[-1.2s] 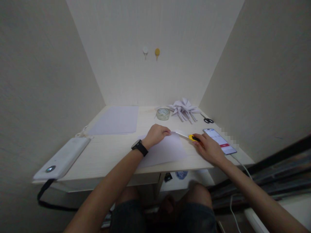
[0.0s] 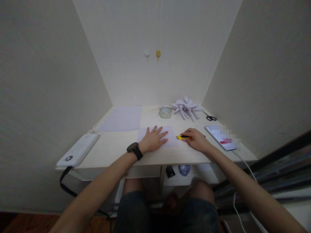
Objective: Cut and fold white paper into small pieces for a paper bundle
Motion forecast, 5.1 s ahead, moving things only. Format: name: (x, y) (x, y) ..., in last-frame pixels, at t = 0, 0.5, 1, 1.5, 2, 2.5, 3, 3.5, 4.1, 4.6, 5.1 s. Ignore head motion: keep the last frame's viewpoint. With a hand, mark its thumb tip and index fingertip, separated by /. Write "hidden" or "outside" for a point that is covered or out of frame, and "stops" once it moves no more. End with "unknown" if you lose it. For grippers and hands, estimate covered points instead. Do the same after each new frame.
yellow utility knife: (185, 137) (187, 143) (188, 144) (189, 146) (188, 147) (188, 147) (189, 146) (189, 146) (190, 149) (192, 151) (191, 151)
right hand: (183, 139)/(180, 135) (185, 145)/(180, 141) (185, 146)/(180, 143) (185, 149)/(181, 145) (185, 149)/(181, 146) (185, 149)/(179, 147) (187, 148)/(181, 146) (185, 147)/(181, 145) (186, 150)/(183, 147) (188, 151)/(188, 150) (187, 152)/(186, 148)

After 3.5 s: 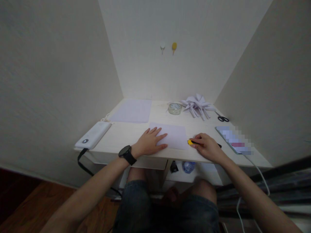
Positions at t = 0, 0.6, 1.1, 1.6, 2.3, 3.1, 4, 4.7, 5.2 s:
yellow utility knife: (196, 143) (197, 146) (199, 149) (198, 149) (193, 147) (194, 148) (195, 148) (193, 146) (190, 144)
left hand: (167, 146)/(166, 134) (164, 142)/(166, 134) (163, 141)/(163, 132) (167, 144)/(162, 132) (171, 147)/(165, 132) (181, 146)/(171, 137) (182, 145)/(183, 139) (165, 141)/(167, 132) (166, 141)/(167, 133)
right hand: (192, 144)/(189, 141) (193, 146)/(190, 144) (195, 148)/(195, 147) (194, 149)/(193, 145) (188, 147)/(186, 143) (189, 148)/(190, 144) (191, 149)/(190, 146) (193, 146)/(189, 144) (190, 144)/(186, 142)

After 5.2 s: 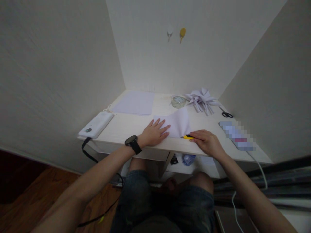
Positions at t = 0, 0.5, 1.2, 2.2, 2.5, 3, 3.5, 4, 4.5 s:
right hand: (193, 138)/(188, 136) (191, 136)/(190, 133) (189, 137)/(188, 135) (186, 138)/(185, 136) (186, 138)/(185, 136) (187, 137)/(184, 136) (186, 136)/(183, 133) (187, 136)/(184, 133) (191, 137)/(189, 136)

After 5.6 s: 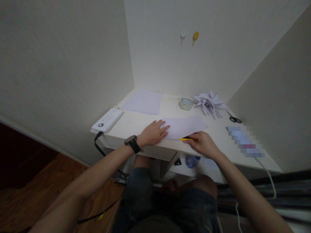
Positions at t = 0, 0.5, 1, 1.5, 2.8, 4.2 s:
yellow utility knife: (189, 139) (188, 139) (188, 138) (187, 138) (187, 137) (195, 138)
left hand: (167, 133)/(169, 126) (171, 128)/(174, 124) (173, 130)/(177, 124) unknown
right hand: (186, 140)/(182, 138) (183, 140)/(181, 141) (185, 140)/(180, 140) (184, 139)/(179, 139) (185, 138)/(180, 139) (193, 139)/(188, 135)

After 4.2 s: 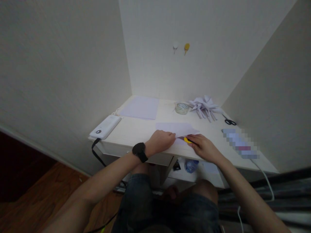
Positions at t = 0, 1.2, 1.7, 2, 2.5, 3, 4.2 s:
yellow utility knife: (191, 142) (190, 141) (205, 132) (205, 130) (202, 124) (206, 127) (206, 127)
white paper sheet: (176, 131) (178, 134) (178, 134) (178, 134) (178, 133) (175, 131) (175, 115)
white paper half sheet: (179, 134) (145, 115) (145, 113) (146, 111) stops
left hand: (174, 139)/(172, 138) (140, 117)/(140, 111) (136, 115)/(138, 107) (146, 115)/(148, 110) (179, 144)/(176, 129) (176, 128)/(174, 119) (162, 105)/(160, 105)
right hand: (189, 143)/(185, 138) (190, 143)/(185, 139) (203, 133)/(202, 133) (203, 129)/(202, 130) (200, 122)/(201, 123) (177, 127)/(178, 119) (184, 112)/(185, 112)

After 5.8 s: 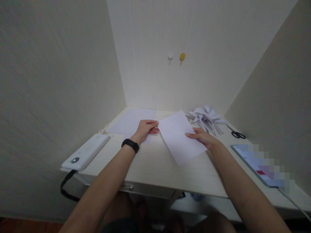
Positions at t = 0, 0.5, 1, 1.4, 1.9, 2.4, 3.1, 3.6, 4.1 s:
white paper sheet: (181, 137) (183, 133) (181, 139) (168, 135) (174, 142) (177, 138) stops
left hand: (159, 124)/(158, 123) (159, 125)/(160, 122) (158, 122)/(157, 120) (164, 123)/(158, 127) (172, 130)/(169, 123) (172, 131)/(172, 124) stops
right hand: (185, 135)/(183, 134) (187, 136)/(182, 129) (186, 134)/(182, 128) (176, 138)/(172, 128) (173, 133)/(176, 123) (176, 130)/(181, 123) stops

